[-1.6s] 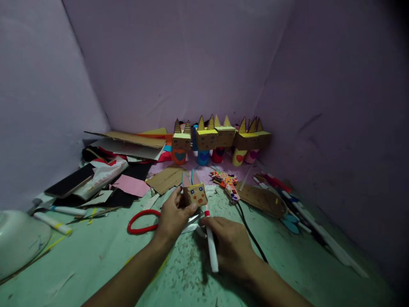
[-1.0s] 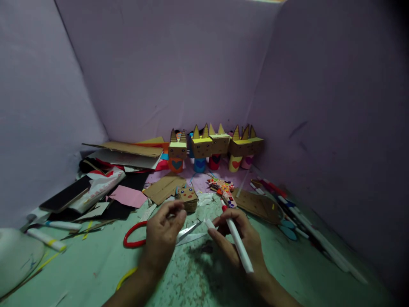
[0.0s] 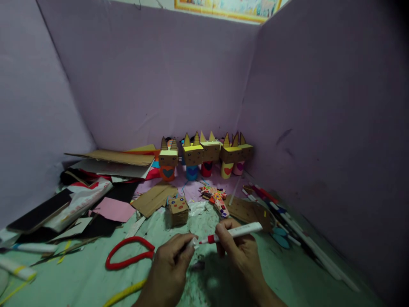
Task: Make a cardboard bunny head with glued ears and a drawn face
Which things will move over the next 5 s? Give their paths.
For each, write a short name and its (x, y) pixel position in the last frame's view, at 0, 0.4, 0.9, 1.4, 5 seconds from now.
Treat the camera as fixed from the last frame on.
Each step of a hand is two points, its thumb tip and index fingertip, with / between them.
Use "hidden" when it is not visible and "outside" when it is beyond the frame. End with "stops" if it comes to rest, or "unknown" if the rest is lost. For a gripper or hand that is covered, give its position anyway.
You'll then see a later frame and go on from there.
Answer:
white marker with red tip: (233, 233) (231, 234) (222, 236) (218, 233) hidden
left hand: (195, 244)/(201, 238) (196, 247)/(204, 238) (198, 251)/(207, 258) (197, 247)/(207, 256) (201, 261)/(197, 274)
right hand: (218, 223)/(218, 240) (213, 227)/(214, 243) (204, 233)/(208, 247) (205, 231)/(206, 240) (269, 273)/(274, 288)

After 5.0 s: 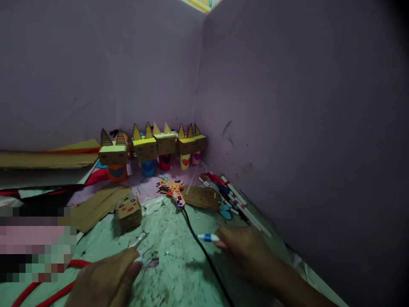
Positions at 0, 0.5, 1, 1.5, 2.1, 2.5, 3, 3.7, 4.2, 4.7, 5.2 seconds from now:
cardboard bunny head: (128, 213) (128, 213) (130, 214) (136, 220) (144, 222) stops
white marker with blue tip: (217, 239) (181, 201) (143, 213) (154, 218) (180, 230) (180, 240) (177, 252) (176, 252) (178, 250) (179, 242) (183, 239)
left hand: (149, 263)/(146, 277) (103, 218)/(103, 216) (122, 219)/(122, 217) (132, 235)/(137, 217) (133, 235)/(143, 219) (136, 235)/(134, 217) stops
right hand: (212, 248)/(217, 258) (175, 204)/(171, 196) (133, 230)/(139, 203) (143, 240)/(150, 213) (162, 227)/(157, 226) (159, 233)/(160, 243) (156, 241)/(156, 252) (156, 241)/(155, 250) (155, 242)/(156, 252) (159, 234)/(160, 243) (162, 231)/(165, 241)

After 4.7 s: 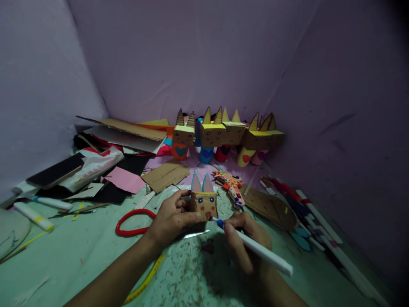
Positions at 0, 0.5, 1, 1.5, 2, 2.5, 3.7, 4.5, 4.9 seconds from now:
white marker with blue tip: (252, 246) (258, 245) (274, 226) (259, 242) (262, 230) (258, 231) (257, 231) (248, 237) (248, 240)
right hand: (228, 225)/(227, 234) (231, 224)/(231, 234) (246, 206)/(244, 217) (233, 221)/(232, 231) (236, 211)/(236, 223) (232, 213)/(232, 224) (232, 213)/(231, 224) (221, 218)/(220, 227) (221, 218)/(219, 227)

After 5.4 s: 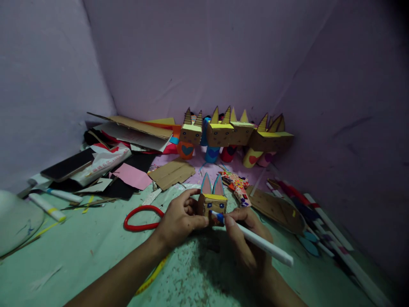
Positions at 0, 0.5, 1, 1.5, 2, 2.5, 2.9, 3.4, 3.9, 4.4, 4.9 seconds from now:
cardboard bunny head: (213, 208) (213, 208) (213, 209) (209, 204) (211, 202) (213, 209) (214, 210) (215, 210) (212, 203) (216, 201) (212, 206)
white marker with blue tip: (254, 239) (255, 241) (253, 241) (269, 220) (268, 227) (267, 243) (260, 241) (263, 242) (252, 216) (260, 227) (246, 232)
left hand: (210, 222)/(202, 191) (210, 221)/(202, 192) (210, 221)/(202, 191) (207, 212)/(202, 193) (208, 213)/(201, 189) (214, 223)/(204, 194) (212, 224)/(203, 193) (212, 223)/(204, 194) (208, 215)/(202, 191) (190, 201)/(195, 202) (192, 211)/(197, 216)
right hand: (228, 217)/(225, 226) (228, 219)/(225, 228) (227, 220)/(225, 229) (243, 196)/(238, 190) (236, 208)/(236, 193) (232, 220)/(228, 225) (230, 220)/(227, 226) (232, 219)/(231, 225) (226, 217)/(231, 196) (222, 219)/(236, 198) (213, 226)/(230, 202)

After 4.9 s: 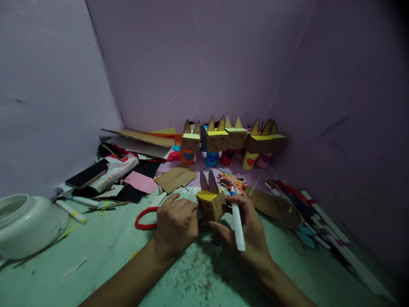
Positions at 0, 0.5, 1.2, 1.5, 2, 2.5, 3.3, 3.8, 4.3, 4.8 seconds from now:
cardboard bunny head: (211, 204) (211, 200) (208, 201) (201, 197) (182, 181) (200, 170) (207, 191) (239, 190) (231, 195) (233, 198)
white marker with blue tip: (236, 220) (243, 210) (245, 214) (260, 213) (260, 210) (252, 210) (220, 227) stops
scissors with red and yellow handles: (171, 233) (171, 233) (171, 233) (171, 233) (171, 233) (171, 233) (171, 233) (171, 233) (175, 229) (163, 229)
left hand: (194, 209)/(199, 214) (189, 203)/(191, 208) (207, 210)/(207, 196) (200, 207)/(200, 190) (184, 191)/(184, 178) (198, 178)/(200, 169) (208, 198)/(207, 187) (187, 195)/(184, 183) (153, 251)/(178, 222) unknown
right hand: (212, 221)/(226, 200) (222, 209)/(233, 197) (221, 217)/(231, 199) (230, 207)/(238, 197) (235, 198)/(240, 194) (231, 204)/(232, 197) (231, 203)/(231, 186) (241, 200)/(240, 185) (248, 197)/(233, 182) (259, 192)/(229, 188)

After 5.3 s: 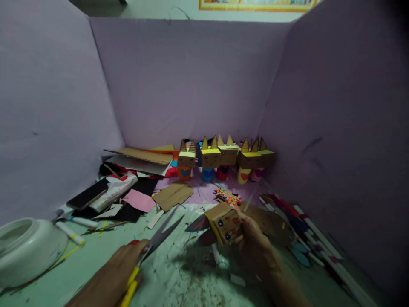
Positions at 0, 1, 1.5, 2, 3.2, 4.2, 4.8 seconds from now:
cardboard bunny head: (223, 223) (222, 236) (222, 236) (223, 219) (205, 217) (219, 231) (219, 229)
scissors with red and yellow handles: (146, 250) (163, 265) (147, 245) (132, 226) (138, 222) stops
left hand: (132, 271)/(152, 247) (138, 296)/(166, 258) unknown
right hand: (244, 218)/(220, 212) (243, 233)/(222, 218) (243, 235)/(221, 218) (241, 217)/(231, 213) (219, 236)/(214, 207) (227, 231)/(219, 218) (230, 232)/(219, 208)

